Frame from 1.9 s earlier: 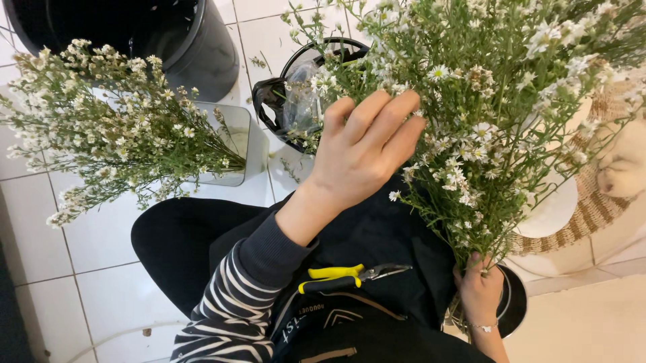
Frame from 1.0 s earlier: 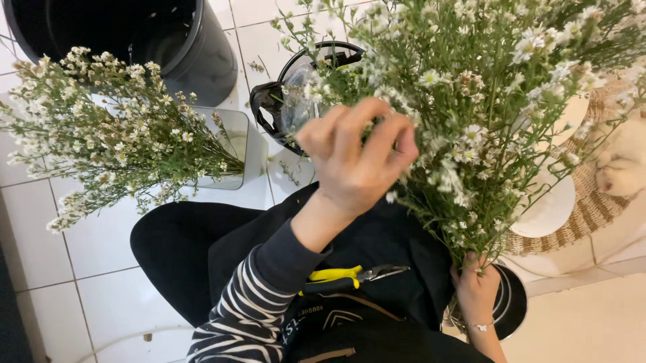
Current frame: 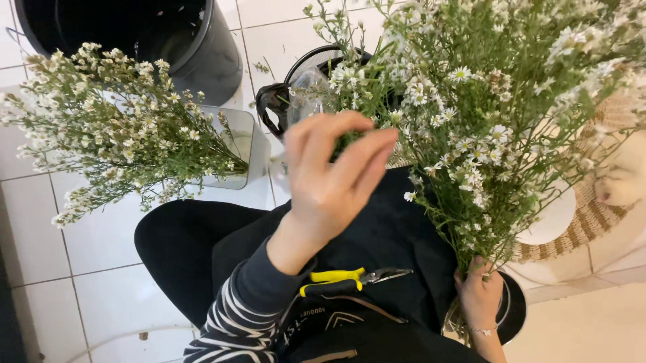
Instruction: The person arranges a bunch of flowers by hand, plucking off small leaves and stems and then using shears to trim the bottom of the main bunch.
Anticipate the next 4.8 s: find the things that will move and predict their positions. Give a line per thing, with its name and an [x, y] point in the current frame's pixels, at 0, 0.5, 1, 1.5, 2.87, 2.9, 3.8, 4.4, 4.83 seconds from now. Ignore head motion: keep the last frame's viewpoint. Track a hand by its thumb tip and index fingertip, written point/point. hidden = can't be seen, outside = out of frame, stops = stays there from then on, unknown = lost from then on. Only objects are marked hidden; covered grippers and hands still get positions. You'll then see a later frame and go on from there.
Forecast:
large bunch of white aster flowers: [485, 126] [476, 134] [467, 135] [464, 135] [454, 135] [457, 135] [497, 133] [503, 124] [497, 127]
left hand: [394, 142]/[389, 132] [457, 112]/[450, 118] [465, 101]/[442, 102] [472, 108]/[447, 100] [457, 83]/[454, 107] [459, 81]/[456, 106] [407, 27]/[409, 34] [321, 121]/[315, 125] [298, 102]/[303, 120]
right hand: [482, 256]/[478, 283] [477, 263]/[468, 282] [475, 263]/[474, 290] [471, 262]/[473, 290] [475, 263]/[464, 278] [476, 264]/[463, 277] [486, 260]/[474, 288] [485, 258]/[480, 282] [481, 259]/[477, 283]

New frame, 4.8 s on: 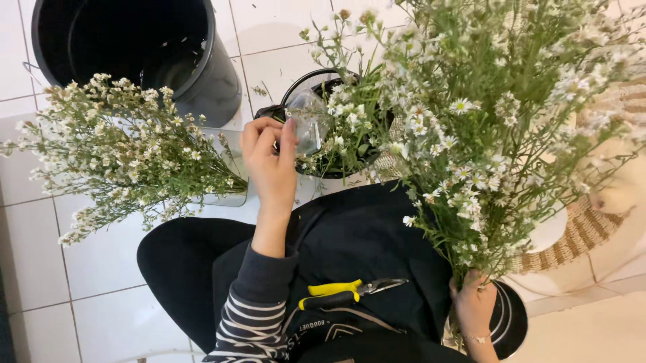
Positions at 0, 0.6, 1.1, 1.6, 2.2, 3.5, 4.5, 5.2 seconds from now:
large bunch of white aster flowers: [479, 141] [447, 145] [425, 149] [425, 145] [414, 143] [408, 136] [444, 140] [424, 155]
left hand: [289, 124]/[294, 140] [360, 179]/[366, 160] [395, 197]/[395, 204] [412, 187]/[407, 194] [398, 220]/[399, 191] [417, 200]/[387, 213] [285, 137]/[280, 150] [438, 54]/[417, 51]
right hand: [474, 269]/[472, 293] [463, 274]/[469, 303] [466, 281]/[464, 298] [464, 282]/[461, 292] [462, 281]/[456, 298] [458, 283]/[459, 298] [464, 273]/[461, 297] [458, 282]/[453, 294]

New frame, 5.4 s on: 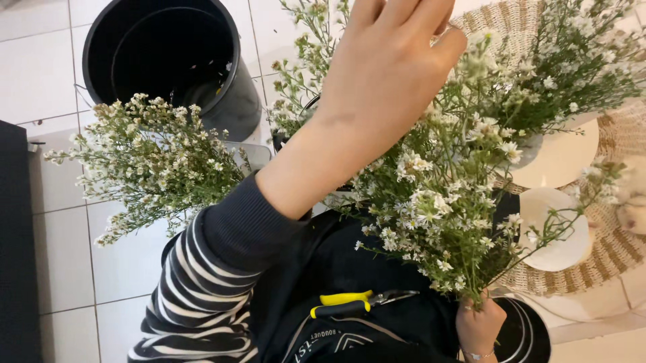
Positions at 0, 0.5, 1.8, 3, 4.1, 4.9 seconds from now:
large bunch of white aster flowers: [439, 166] [437, 169] [432, 154] [430, 159] [423, 154] [402, 170]
yellow and black pruning shears: [364, 300] [364, 300] [366, 297] [293, 248] [258, 245] [310, 102]
left hand: [424, 28]/[433, 43] [463, 33]/[447, 36] [364, 310]/[363, 309] [282, 264]/[284, 240] [275, 269]/[270, 224] [313, 134]/[290, 82]
right hand: [475, 292]/[472, 311] [473, 294]/[468, 307] [481, 288]/[476, 301] [483, 290]/[489, 314] [481, 287]/[483, 308] [467, 286]/[471, 282]

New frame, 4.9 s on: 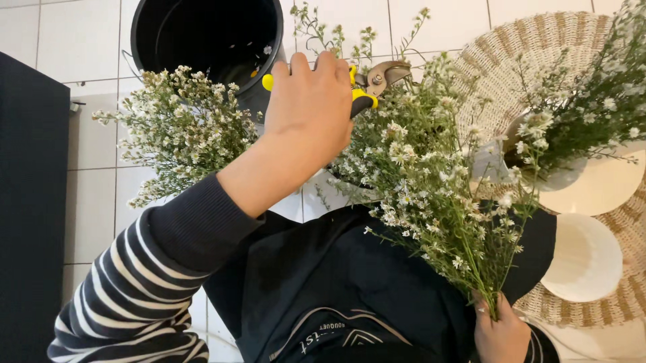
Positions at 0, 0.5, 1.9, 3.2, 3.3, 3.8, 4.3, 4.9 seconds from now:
large bunch of white aster flowers: [429, 171] [423, 172] [412, 167] [408, 172] [408, 171] [400, 173] stops
yellow and black pruning shears: [353, 87] [361, 89] [345, 268] [364, 283] stops
left hand: [350, 120]/[335, 64] [349, 115]/[337, 83] [327, 294]/[358, 261] [430, 298]/[432, 292] [455, 254]/[449, 241] [494, 116]/[524, 114] [516, 118]/[525, 115] [513, 107]/[519, 120]

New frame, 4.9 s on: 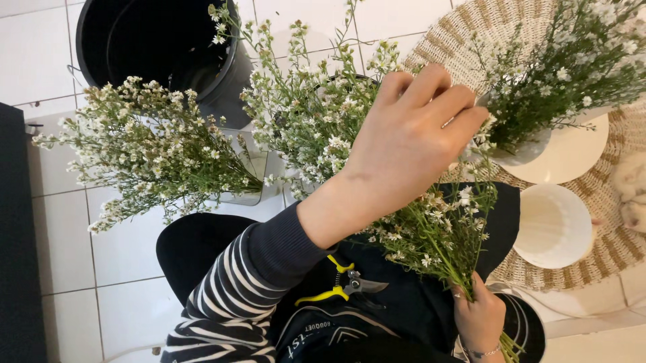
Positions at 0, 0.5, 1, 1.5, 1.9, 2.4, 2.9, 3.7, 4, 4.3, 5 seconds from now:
large bunch of white aster flowers: [373, 166] [368, 169] [364, 159] [404, 127] [378, 132] [408, 115] [385, 128] [387, 139] [386, 140] [409, 151] [404, 149]
left hand: [460, 103]/[468, 115] [480, 96]/[464, 115] [336, 33]/[324, 30] [299, 135]/[299, 133] [320, 152]/[314, 160] [369, 255]/[371, 255] [478, 261]/[477, 255] [458, 193]/[444, 194] [469, 185]/[462, 194] [473, 173]/[470, 171] [449, 213]/[444, 205]
right hand: [459, 284]/[472, 274] [452, 284]/[462, 269] [441, 272]/[450, 263] [455, 265]/[453, 256] [443, 268]/[460, 255] [455, 272]/[479, 267] [434, 270]/[456, 267] [434, 268]/[453, 270] [433, 270]/[454, 272] stops

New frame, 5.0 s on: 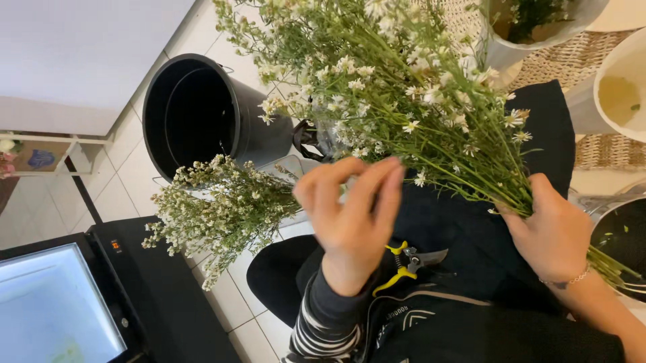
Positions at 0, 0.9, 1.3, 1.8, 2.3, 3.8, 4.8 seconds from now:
left hand: [400, 166]/[388, 161] [434, 123]/[425, 132] [432, 123]/[424, 129] [398, 113]/[387, 110] [309, 144]/[301, 150] [416, 91]/[410, 113] [385, 153]/[382, 147]

